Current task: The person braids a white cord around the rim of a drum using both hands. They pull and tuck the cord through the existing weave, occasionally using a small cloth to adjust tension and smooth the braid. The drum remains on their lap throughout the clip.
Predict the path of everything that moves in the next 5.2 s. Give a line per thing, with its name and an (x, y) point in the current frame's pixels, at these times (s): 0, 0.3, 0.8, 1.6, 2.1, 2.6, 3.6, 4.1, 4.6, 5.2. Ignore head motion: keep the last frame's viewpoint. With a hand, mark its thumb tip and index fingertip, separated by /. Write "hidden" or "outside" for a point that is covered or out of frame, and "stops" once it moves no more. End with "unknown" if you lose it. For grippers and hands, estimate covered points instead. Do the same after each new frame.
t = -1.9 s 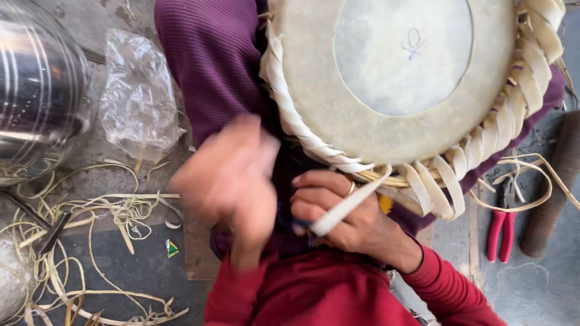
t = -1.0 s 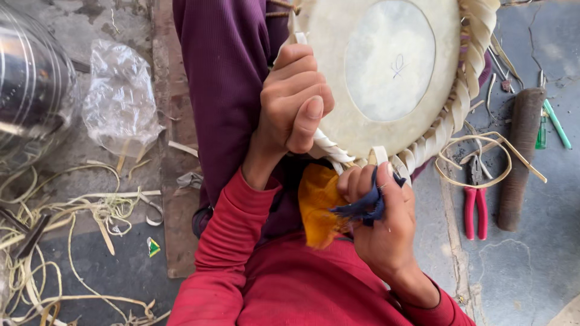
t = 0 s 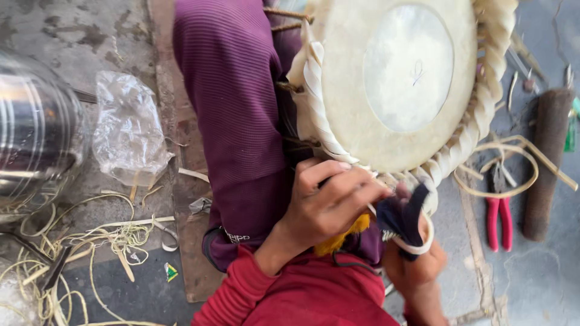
round drum with pale skin head: (401, 83) (405, 88) (397, 86) (396, 105) (338, 60) (334, 71) (325, 76) (325, 73) (322, 53) (321, 45)
flat white cord: (421, 237) (400, 221) (364, 195) (373, 176) (331, 190) (343, 195) (320, 199) (322, 183) (234, 123) (234, 144)
yellow and navy cloth: (381, 222) (359, 203) (333, 224) (338, 228) (389, 207) (384, 204) (370, 192) (368, 192) (353, 176) (406, 141)
left hand: (378, 196)/(380, 188) (388, 263)/(380, 249) (311, 148)/(339, 115) (322, 119)/(322, 129) (236, 76)/(247, 82) (333, 172)/(334, 159) (291, 205)/(304, 206) (271, 148)/(256, 134) (348, 136)/(335, 106) (344, 115)/(353, 101)
right hand: (398, 224)/(406, 197) (376, 221)/(382, 206) (371, 216)/(348, 230) (396, 203)/(370, 230) (425, 192)/(426, 179) (381, 183)/(408, 167) (377, 176)/(377, 177) (365, 192)/(404, 181) (333, 201)/(328, 194) (404, 116)/(419, 113)

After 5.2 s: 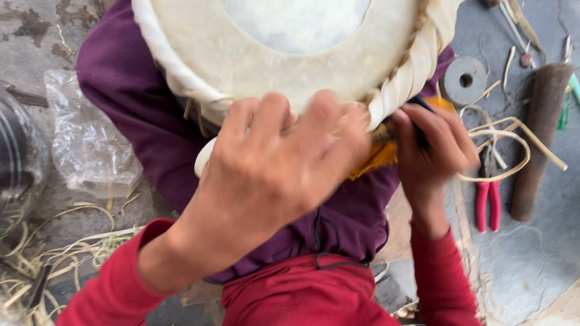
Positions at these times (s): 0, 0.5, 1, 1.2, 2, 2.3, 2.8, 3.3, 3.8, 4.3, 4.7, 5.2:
round drum with pale skin head: (295, 41) (288, 38) (289, 33) (288, 37) (293, 50) (294, 67) (292, 65) (297, 62) (304, 55) (296, 58) (301, 59) (302, 59)
flat white cord: (205, 158) (215, 156) (203, 140) (203, 145) (273, 203) (371, 154) (341, 153) (352, 148) (305, 172) (359, 177) (360, 174) (359, 179)
yellow and navy cloth: (394, 140) (405, 114) (386, 137) (386, 142) (314, 230) (348, 239) (355, 204) (363, 193) (348, 184) (348, 194) (335, 189) (340, 196)
left hand: (323, 133)/(332, 118) (346, 134)/(334, 148) (343, 129)/(346, 120) (339, 138)/(343, 123) (302, 165)/(330, 155) (330, 194)/(328, 193) (315, 188)/(334, 158) (331, 170)/(326, 159) (250, 165)/(241, 160) (328, 183)/(332, 137) (299, 173)/(313, 150) (301, 169)/(304, 164)
right hand: (391, 113)/(408, 111) (367, 131)/(377, 135) (367, 132)/(363, 128) (359, 153)/(364, 132) (352, 167)/(332, 155) (363, 192)/(350, 182) (385, 175)/(387, 169) (367, 170)/(379, 158) (363, 148)/(375, 153) (353, 162)/(361, 166) (362, 155)/(372, 157) (357, 161)/(363, 165)

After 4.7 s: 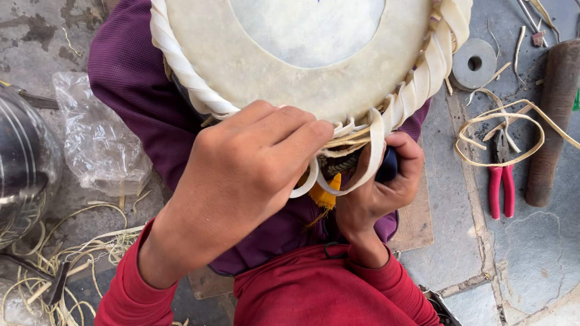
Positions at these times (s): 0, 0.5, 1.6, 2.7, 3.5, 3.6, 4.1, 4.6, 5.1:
round drum with pale skin head: (306, 43) (307, 44) (309, 47) (324, 45) (320, 53) (318, 59) (325, 46) (335, 49) (330, 38)
flat white cord: (370, 161) (369, 165) (359, 165) (339, 177) (342, 191) (346, 190) (336, 190) (344, 183) (354, 160)
yellow and navy cloth: (344, 177) (350, 184) (350, 178) (369, 182) (363, 208) (360, 210) (342, 222) (352, 229) (350, 220)
left hand: (308, 159)/(323, 133) (310, 155)/(314, 149) (328, 198)/(301, 173) (322, 153)/(322, 147) (327, 170)/(329, 162) (327, 172)/(326, 168) (336, 162)/(329, 151) (330, 156)/(317, 146) (314, 155)/(316, 146)
right hand: (371, 141)/(381, 143) (366, 147)/(372, 151) (356, 161)/(366, 156) (376, 167)/(390, 159) (390, 182)/(374, 168) (382, 174)/(366, 161) (378, 176)/(356, 166) (379, 200)/(368, 175) (393, 190)/(387, 164)

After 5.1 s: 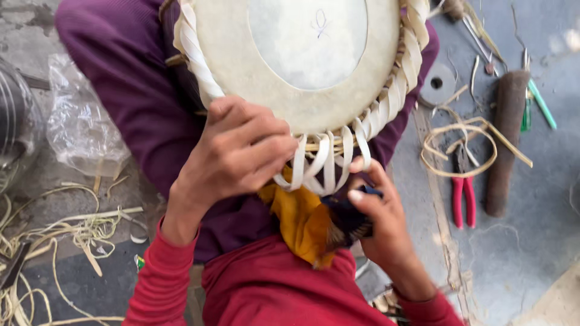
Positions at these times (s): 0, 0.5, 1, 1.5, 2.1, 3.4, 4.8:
round drum with pale skin head: (304, 54) (310, 54) (311, 67) (313, 61) (320, 60) (315, 47) (255, 15)
flat white cord: (322, 163) (320, 171) (325, 178) (337, 179) (336, 171) (351, 154) (307, 160)
yellow and navy cloth: (317, 222) (318, 209) (349, 230) (315, 215) (294, 210) (322, 205) (323, 186)
left hand: (284, 154)/(285, 145) (297, 195)/(283, 184) (305, 193)/(294, 164) (263, 176)/(271, 169) (286, 150)/(265, 96) (296, 142)/(278, 108) (252, 143)/(225, 124)
right hand: (357, 195)/(353, 172) (381, 167)/(365, 179) (395, 177)/(387, 190) (335, 184)/(360, 180) (323, 181)/(353, 178) (367, 159)/(376, 146) (313, 194)/(296, 205)

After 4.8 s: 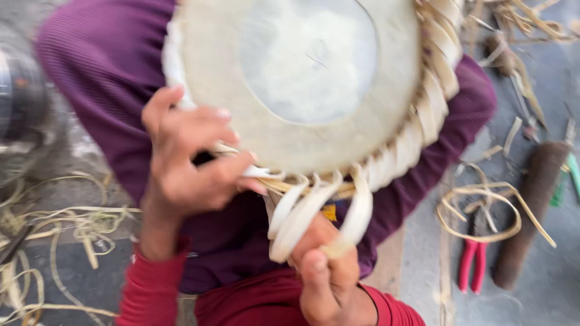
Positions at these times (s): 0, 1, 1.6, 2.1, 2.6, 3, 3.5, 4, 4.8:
round drum with pale skin head: (306, 77) (317, 98) (334, 103) (334, 103) (340, 94) (344, 89) (346, 98) (355, 117) (361, 140)
flat white cord: (326, 213) (370, 213) (355, 207) (324, 220) (342, 217) (345, 211) (357, 207) (370, 200) (367, 230)
yellow and navy cloth: (328, 213) (328, 213) (340, 229) (336, 265) (300, 206) (300, 218) (312, 224) (337, 227) (347, 258)
left hand: (273, 185)/(250, 164) (273, 169)/(276, 163) (300, 210)/(300, 201) (311, 278)/(289, 248) (309, 275)/(298, 263) (233, 189)/(217, 172) (266, 163)/(269, 148) (278, 170)/(277, 163) (330, 292)/(343, 237)
right hand: (327, 256)/(306, 255) (409, 231)/(393, 259) (355, 242)/(389, 225) (346, 265)/(358, 256) (315, 240)/(311, 221) (331, 216)/(313, 196) (334, 224)/(321, 205) (368, 211)/(339, 209) (367, 249)/(344, 261)

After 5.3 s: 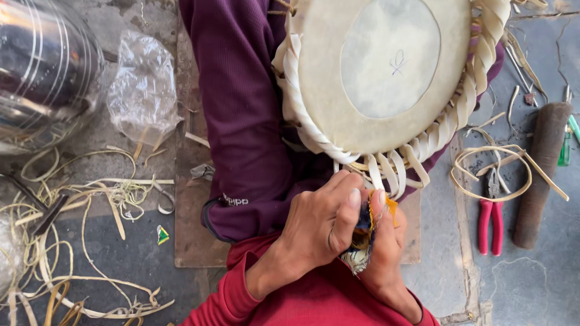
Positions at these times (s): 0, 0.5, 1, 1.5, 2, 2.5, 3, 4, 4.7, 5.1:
round drum with pale skin head: (388, 68) (376, 45) outside outside outside outside (370, 2) (366, 1) (365, 4) (362, 15)
flat white cord: (379, 177) (383, 158) (350, 121) (352, 118) (347, 112) (356, 119) (368, 131) (376, 138) (380, 139) (369, 145)
yellow and navy cloth: (367, 228) (353, 192) (296, 142) (407, 176) (381, 169) (370, 174) (370, 178) (376, 177) (379, 184) (371, 191)
left hand: (353, 193)/(355, 197) (333, 161)/(326, 130) (294, 79)/(273, 16) (345, 142)/(336, 119) (341, 117)/(339, 102) (344, 125)/(339, 97) (359, 124)/(343, 111) (365, 128)/(349, 123) (364, 130)/(356, 119) (358, 127)/(354, 98)
right hand: (383, 200)/(356, 208) (380, 180)/(359, 180) (293, 162)/(302, 139) (383, 163)/(398, 154) (357, 148)/(409, 125) (377, 145)/(413, 128) (369, 149)/(420, 130) (378, 134)/(410, 116) (370, 143)/(391, 130) (373, 147)/(378, 138)

